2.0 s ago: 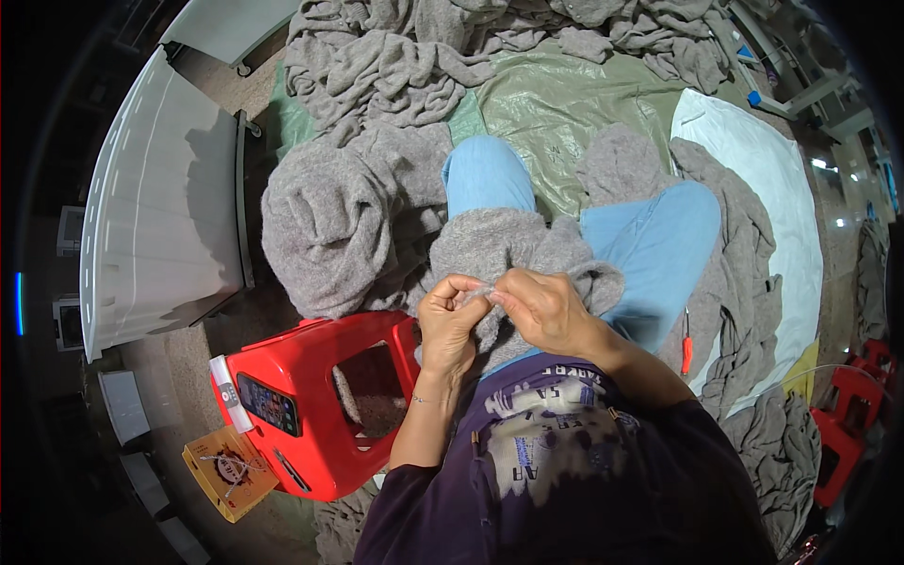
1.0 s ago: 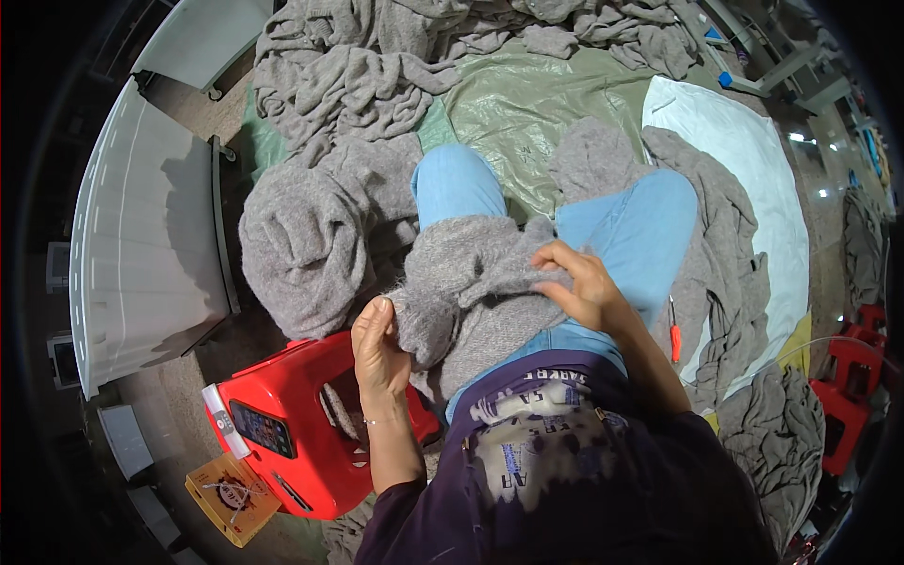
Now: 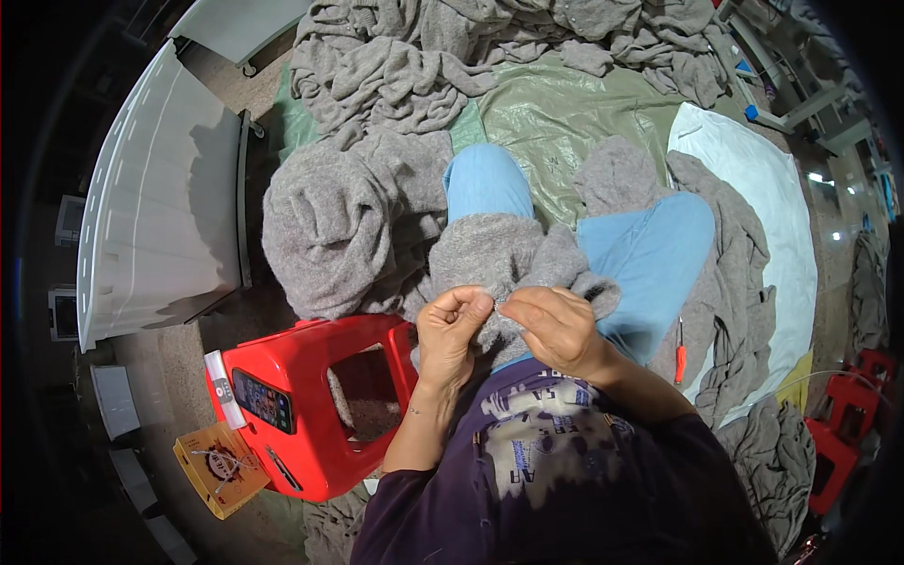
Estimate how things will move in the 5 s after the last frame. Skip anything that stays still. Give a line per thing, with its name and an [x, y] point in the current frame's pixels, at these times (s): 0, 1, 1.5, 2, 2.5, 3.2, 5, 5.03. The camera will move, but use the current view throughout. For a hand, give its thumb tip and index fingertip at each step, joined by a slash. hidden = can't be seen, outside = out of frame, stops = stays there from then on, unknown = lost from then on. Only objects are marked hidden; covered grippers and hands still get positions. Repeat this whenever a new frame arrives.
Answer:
grey knit sweater: [504, 267] [503, 265] [499, 281] [499, 263] [503, 259] [504, 273] [494, 292] [493, 291]
small metal needle tool: [500, 305] [507, 284] hidden hidden hidden hidden hidden hidden
left hand: [488, 300]/[486, 294] [495, 315]/[491, 292] [444, 283]/[456, 289] [496, 298]/[492, 289] [477, 289]/[479, 282] [455, 292]/[461, 290] [430, 308]/[429, 307] [428, 305]/[428, 304]
right hand: [523, 315]/[511, 306] [526, 305]/[520, 296] [570, 301]/[547, 257] [507, 283]/[512, 285] [499, 306]/[503, 299] [568, 302]/[558, 279] [582, 286]/[569, 273] [587, 281]/[576, 268]

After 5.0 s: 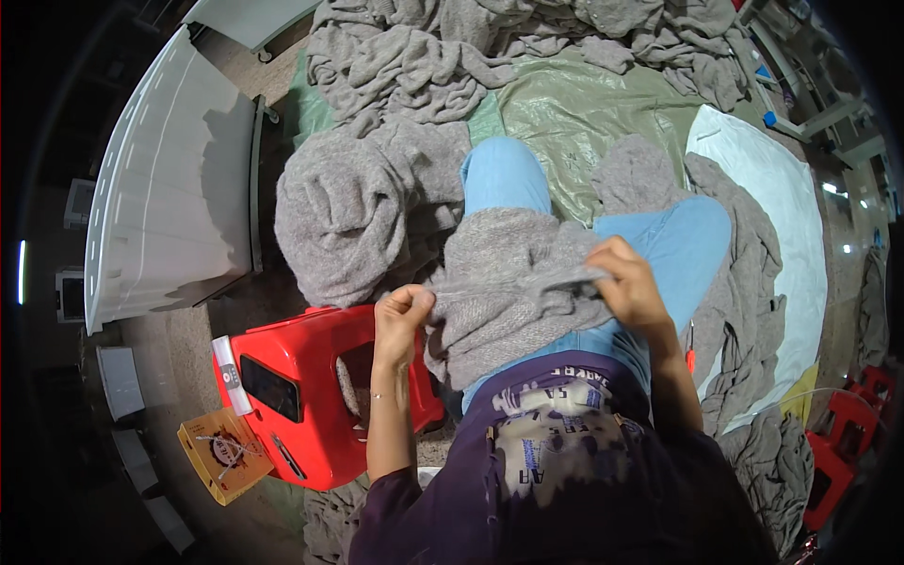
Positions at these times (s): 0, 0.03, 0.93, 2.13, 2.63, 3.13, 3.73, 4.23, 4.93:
grey knit sweater: [508, 287] [508, 287] [518, 253] [513, 279] [527, 268] [549, 251] [540, 255] [519, 261] [519, 260]
left hand: [444, 301]/[442, 299] [442, 297]/[441, 296] [501, 293]/[494, 284] [436, 283]/[438, 280] [491, 282]/[496, 282] [479, 287]/[480, 287] [489, 308]/[479, 295] [499, 313]/[497, 300] [494, 316]/[503, 295]
right hand: [597, 285]/[585, 272] [603, 280]/[592, 267] [517, 290]/[521, 287] [582, 297]/[580, 275] [559, 322]/[553, 311] [518, 318]/[513, 303] [526, 311]/[516, 299] [539, 318]/[521, 303] [543, 298]/[533, 286]

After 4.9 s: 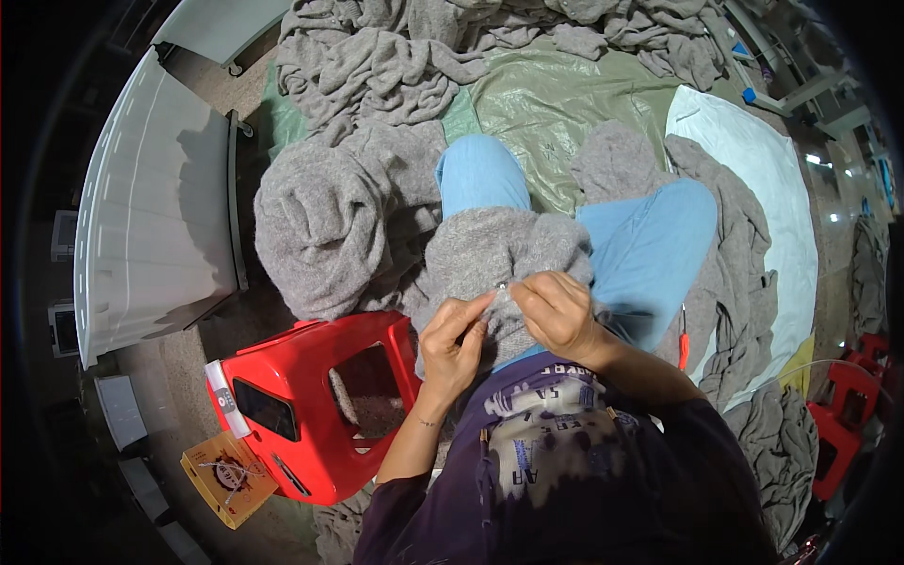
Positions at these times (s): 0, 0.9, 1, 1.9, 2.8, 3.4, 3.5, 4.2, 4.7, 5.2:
grey knit sweater: [501, 261] [399, 53] [363, 44] hidden hidden hidden hidden hidden hidden hidden
grey knit sweater: [325, 226] [325, 226] [325, 226] [311, 224] [525, 192] [486, 178] [486, 178] [580, 200] [578, 297] [560, 299]
small metal needle tool: [501, 287] [651, 109] [634, 113] hidden hidden hidden hidden hidden hidden hidden
left hand: [481, 319]/[487, 298] outside unknown
right hand: [529, 298]/[517, 287] [645, 147]/[632, 100] [637, 141]/[625, 99] [547, 275]/[537, 254] [707, 200]/[699, 190] [491, 227]/[511, 206] [506, 224]/[523, 210] unknown

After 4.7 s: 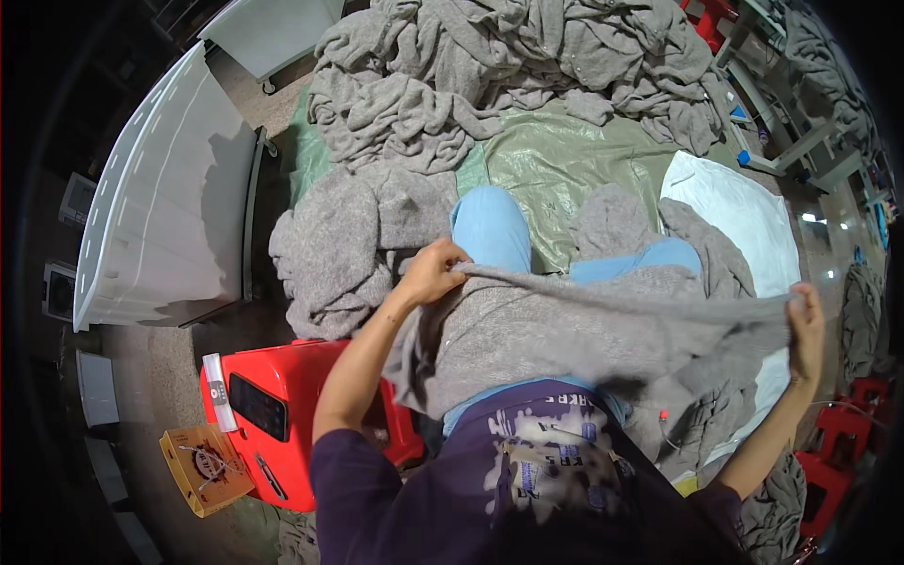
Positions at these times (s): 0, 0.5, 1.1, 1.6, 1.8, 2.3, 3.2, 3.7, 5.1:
grey knit sweater: [565, 336] [548, 329] [562, 304] [566, 299] [565, 299] [562, 305] [545, 321] [557, 314] [557, 312]
left hand: [462, 277]/[465, 263] [440, 288]/[439, 291] [482, 315]/[484, 304] [483, 306]/[482, 297] [479, 314]/[478, 305] [484, 335]/[485, 323] [445, 323]/[439, 330] [499, 322]/[495, 323] [419, 297]/[418, 303]
right hand: [792, 302]/[792, 289] [711, 336]/[719, 327] [504, 330]/[497, 316] [515, 331]/[514, 320] [510, 330]/[509, 321] [511, 332]/[502, 314] [556, 313]/[558, 304] [509, 328]/[516, 329] [556, 326]/[560, 308]

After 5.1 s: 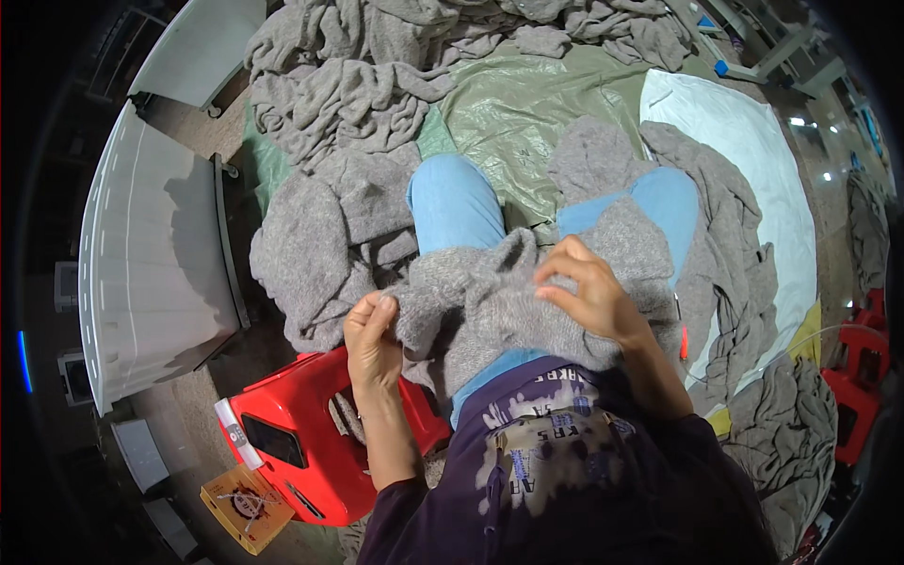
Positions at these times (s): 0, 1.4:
grey knit sweater: [525, 299] [528, 281]
left hand: [387, 299]/[388, 304] [465, 299]/[463, 290]
right hand: [542, 297]/[543, 276] [505, 308]/[483, 302]

